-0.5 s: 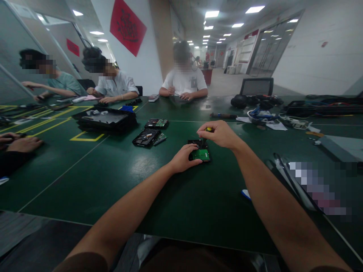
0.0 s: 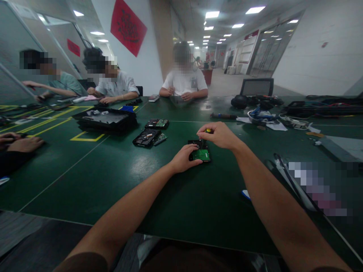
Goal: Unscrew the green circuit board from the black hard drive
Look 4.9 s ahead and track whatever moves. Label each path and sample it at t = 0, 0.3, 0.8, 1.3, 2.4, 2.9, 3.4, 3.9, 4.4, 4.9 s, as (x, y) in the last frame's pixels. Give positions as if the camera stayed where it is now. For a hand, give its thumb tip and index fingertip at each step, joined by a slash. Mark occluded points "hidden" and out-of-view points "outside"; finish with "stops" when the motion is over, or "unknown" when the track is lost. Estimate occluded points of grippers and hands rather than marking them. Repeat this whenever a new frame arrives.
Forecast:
right hand: (200, 134)/(198, 136) (200, 135)/(198, 136) (199, 140)/(196, 142) (198, 138)/(199, 139) (202, 125)/(198, 131) (203, 124)/(199, 130) (203, 125)/(202, 130) (203, 126)/(203, 129) (203, 125)/(202, 130) (204, 125)/(201, 127)

